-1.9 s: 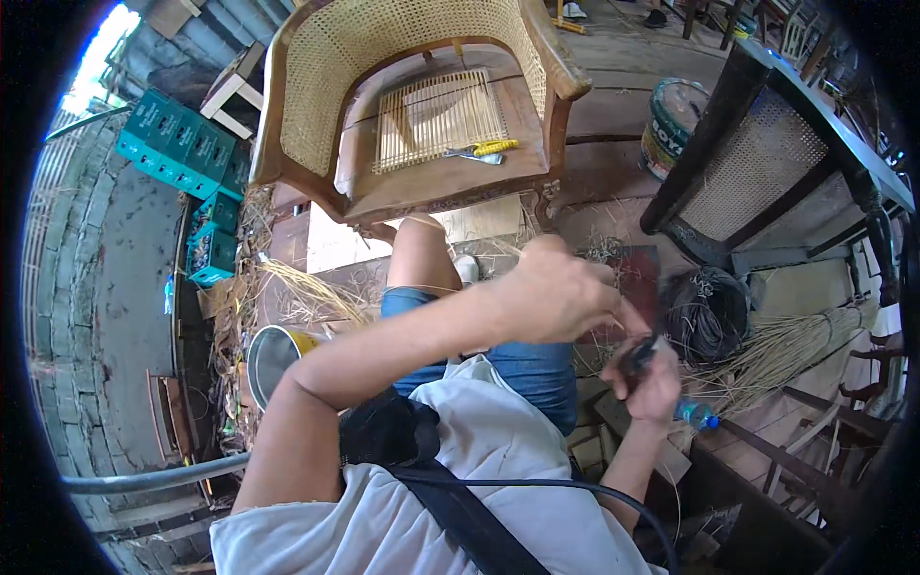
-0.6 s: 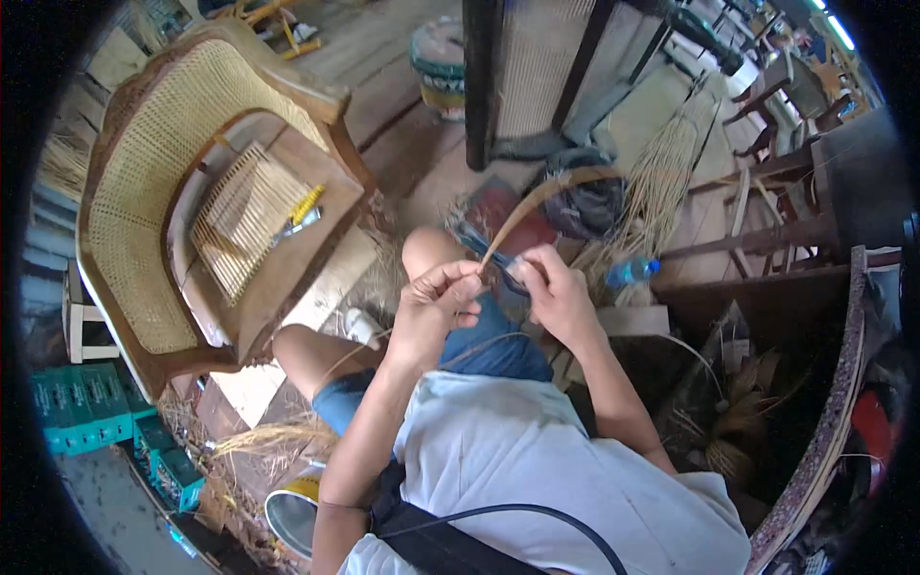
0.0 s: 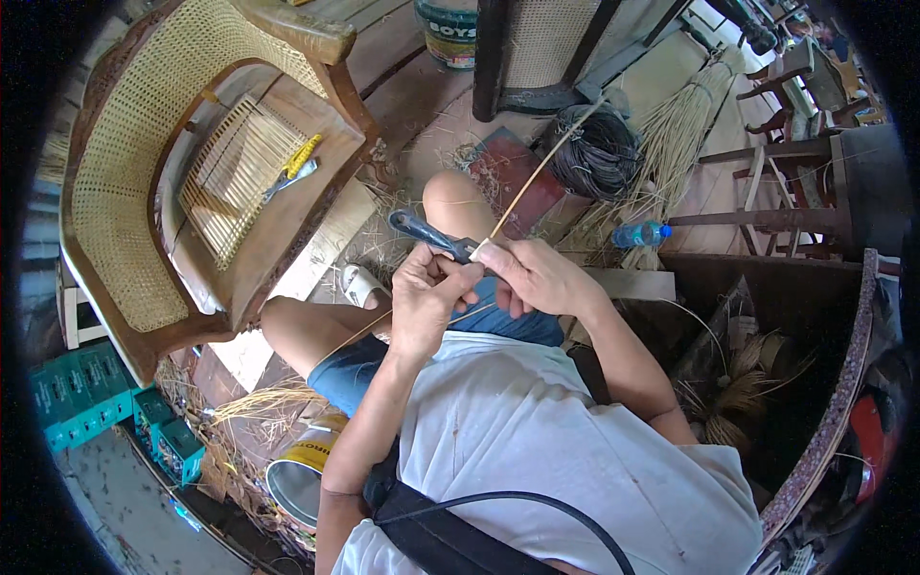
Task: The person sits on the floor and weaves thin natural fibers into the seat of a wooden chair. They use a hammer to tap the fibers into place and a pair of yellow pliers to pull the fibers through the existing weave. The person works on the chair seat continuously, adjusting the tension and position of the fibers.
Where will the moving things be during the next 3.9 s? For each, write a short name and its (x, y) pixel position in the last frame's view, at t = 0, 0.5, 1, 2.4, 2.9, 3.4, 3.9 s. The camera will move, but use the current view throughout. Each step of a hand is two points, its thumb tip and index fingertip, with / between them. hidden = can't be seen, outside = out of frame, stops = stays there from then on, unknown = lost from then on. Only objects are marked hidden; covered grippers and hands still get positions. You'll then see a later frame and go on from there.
black-handled cutting tool: (451, 246) (433, 234) (461, 187) (425, 180) (420, 213) (669, 44) (544, 160)
thin rattan strip: (506, 216) (489, 210) (509, 181) (480, 172) (477, 185) (403, 242) (319, 234)
left hand: (476, 267)/(466, 255) (448, 270)/(453, 283) (452, 276)/(449, 282) (451, 253)/(447, 245) (447, 252)/(442, 266) (385, 283)/(390, 280) outside
right hand: (484, 250)/(493, 272) (466, 235)/(475, 253) (493, 194)/(492, 212) (474, 181)/(477, 202) (460, 213)/(466, 227) (663, 68)/(654, 99) (588, 165)/(578, 173)

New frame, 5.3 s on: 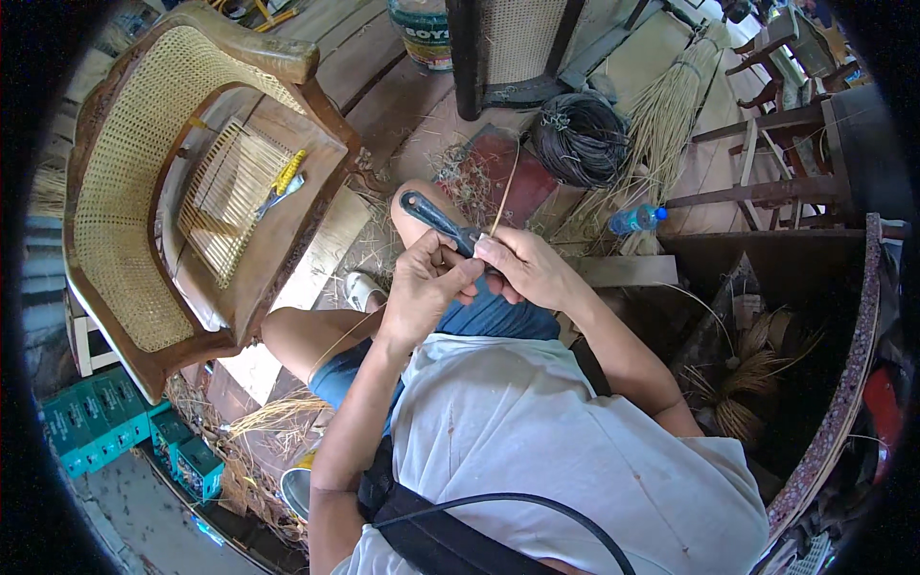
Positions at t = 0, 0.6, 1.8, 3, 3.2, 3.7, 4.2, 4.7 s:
black-handled cutting tool: (457, 234) (449, 242) (444, 217) (430, 235) (445, 217) (462, 167) (420, 189) (427, 217)
thin rattan strip: (499, 218) (490, 224) (494, 207) (473, 217) (470, 245) (458, 261) (466, 193) (440, 259)
left hand: (475, 262)/(468, 253) (467, 271)/(466, 282) (479, 246)/(467, 237) (453, 270)/(452, 280) (441, 303)/(440, 309) (397, 394)/(399, 396) (438, 253)/(435, 243) (423, 303)/(418, 312)
right hand: (480, 242)/(483, 271) (478, 248)/(488, 262) (483, 225)/(484, 252) (465, 239)/(471, 262) (477, 218)/(482, 248) (509, 157)/(508, 192) (468, 198)/(472, 229) (453, 219)/(461, 250)

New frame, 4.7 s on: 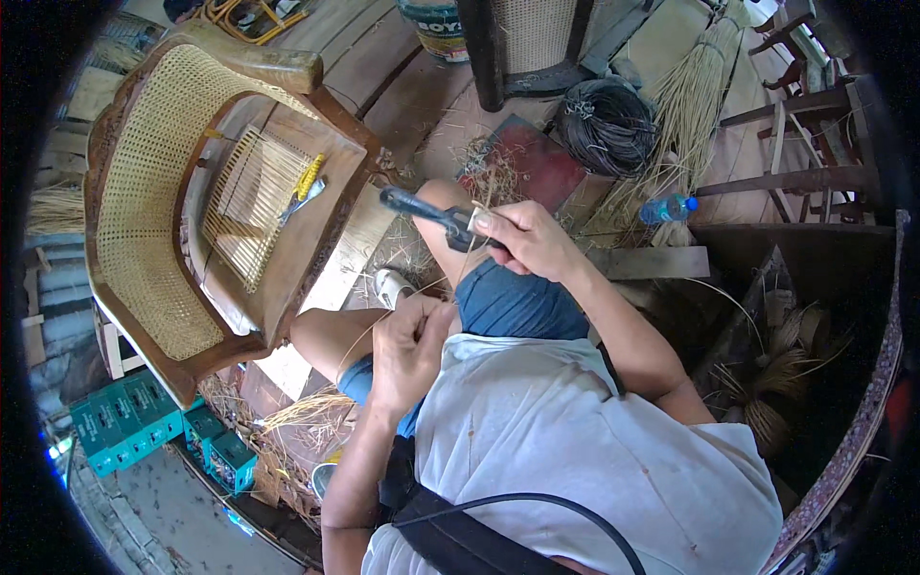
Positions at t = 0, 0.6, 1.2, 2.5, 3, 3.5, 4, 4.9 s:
black-handled cutting tool: (448, 220) (486, 146) (442, 236) (493, 136) (449, 239) (460, 221) (442, 258) (448, 255)
thin rattan strip: (463, 263) (452, 292) (486, 220) (496, 249) (492, 223) (480, 260) (495, 229) (492, 231)
left hand: (447, 308)/(441, 316) (384, 444)/(383, 448) (461, 277)/(465, 287) (376, 417)/(362, 394) (473, 261)/(472, 278) (461, 286)/(466, 296) stops
right hand: (475, 221)/(485, 252) (518, 147)/(508, 178) (477, 235)/(481, 259) (525, 149)/(522, 178) (484, 236)/(488, 257) (491, 230)/(494, 256) (483, 249)/(490, 267) (485, 249)/(493, 272)

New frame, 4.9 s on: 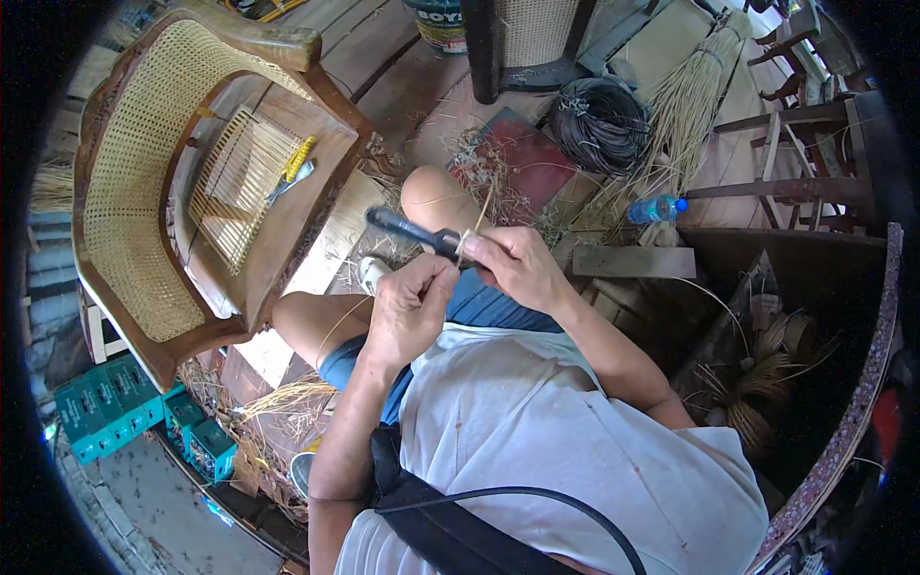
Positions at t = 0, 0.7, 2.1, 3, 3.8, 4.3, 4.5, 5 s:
black-handled cutting tool: (436, 241) (508, 140) (469, 197) (423, 199) (535, 120) (430, 194) (440, 212) (501, 112)
thin rattan strip: (482, 218) (471, 254) (495, 231) (478, 184) (475, 257) (487, 176) (487, 190) (455, 247)
left hand: (451, 275)/(450, 283) (375, 399)/(380, 400) (457, 298)/(451, 308) (439, 255)/(434, 253) (369, 416)/(370, 416) (455, 237)/(448, 239) (459, 251)/(450, 262) (375, 388)/(365, 379)
right hand: (474, 237)/(480, 261) (542, 147)/(534, 178) (508, 203)/(515, 237) (470, 203)/(478, 228) (575, 124)/(563, 152) (479, 203)/(485, 229) (481, 212)/(487, 236) (538, 126)/(535, 156)

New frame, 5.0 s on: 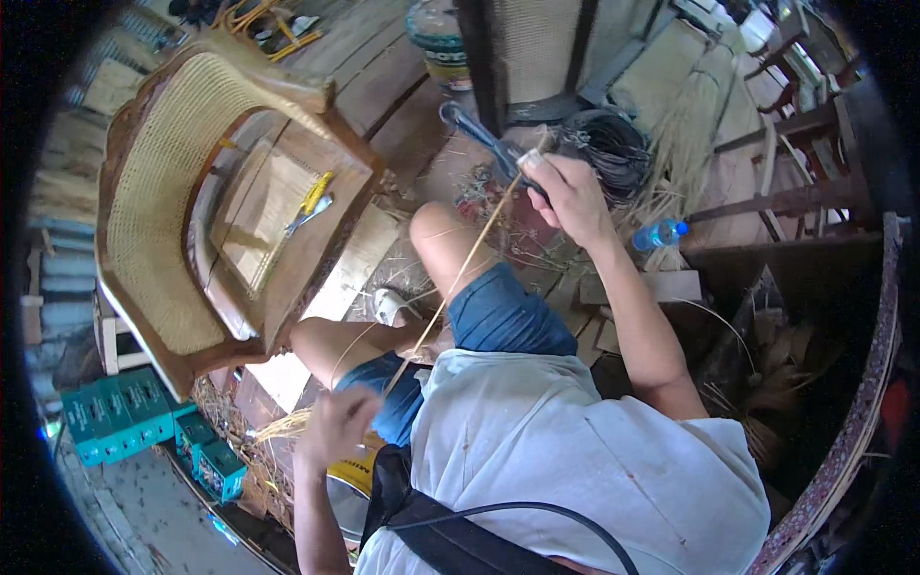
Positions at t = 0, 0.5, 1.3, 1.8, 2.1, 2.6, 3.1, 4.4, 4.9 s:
black-handled cutting tool: (499, 149) (438, 249) (444, 237) (540, 139) (649, 85) (683, 232) hidden hidden hidden
thin rattan strip: (460, 273) (483, 227) (492, 203) (487, 262) (367, 327) (276, 315) (408, 322) (383, 288) (439, 228)
yellow-handled pliers: (313, 196) (313, 196) (313, 196) (313, 196) (313, 196) (313, 196) (313, 196) (298, 185) (526, 336)
left hand: (386, 403)/(377, 395) (458, 287)/(451, 297) (466, 269)/(464, 280) (399, 390)/(397, 393) (308, 437)/(309, 444) (291, 372)/(296, 359) (383, 356)/(391, 347) (384, 348)/(398, 348) (420, 295)/(429, 291)
right hand: (532, 160)/(531, 188) (479, 242)/(485, 269) (480, 240)/(481, 255) (581, 142)/(574, 169) (661, 95)/(652, 114) (703, 227)/(689, 237) (780, 310)/(774, 314) (315, 182)/(306, 174) (502, 326)/(510, 287)

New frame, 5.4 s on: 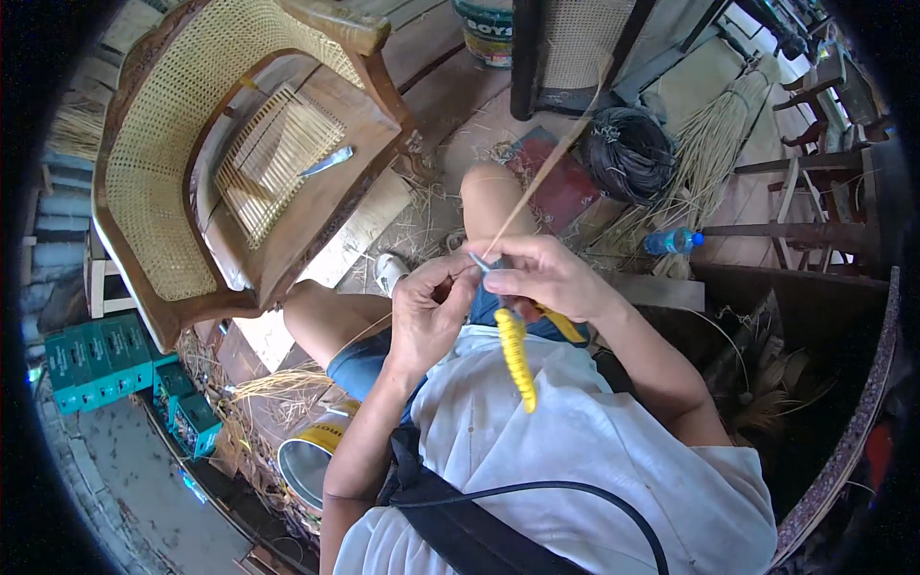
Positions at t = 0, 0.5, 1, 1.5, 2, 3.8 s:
thin rattan strip: (512, 216) (529, 224) (477, 284) (436, 242) (516, 221) (534, 211)
yellow-handled pliers: (520, 325) (491, 312) (539, 257) (618, 249) (566, 279) (548, 306)
left hand: (471, 276)/(475, 275) (462, 296)/(466, 296) (430, 350)/(434, 343) (418, 301)/(423, 303) (477, 292)/(482, 297) (497, 266)/(500, 271)
right hand: (495, 276)/(488, 274) (476, 272)/(477, 279) (540, 192)/(538, 201) (594, 194)/(578, 189) (551, 224)/(530, 212) (548, 234)/(533, 243)

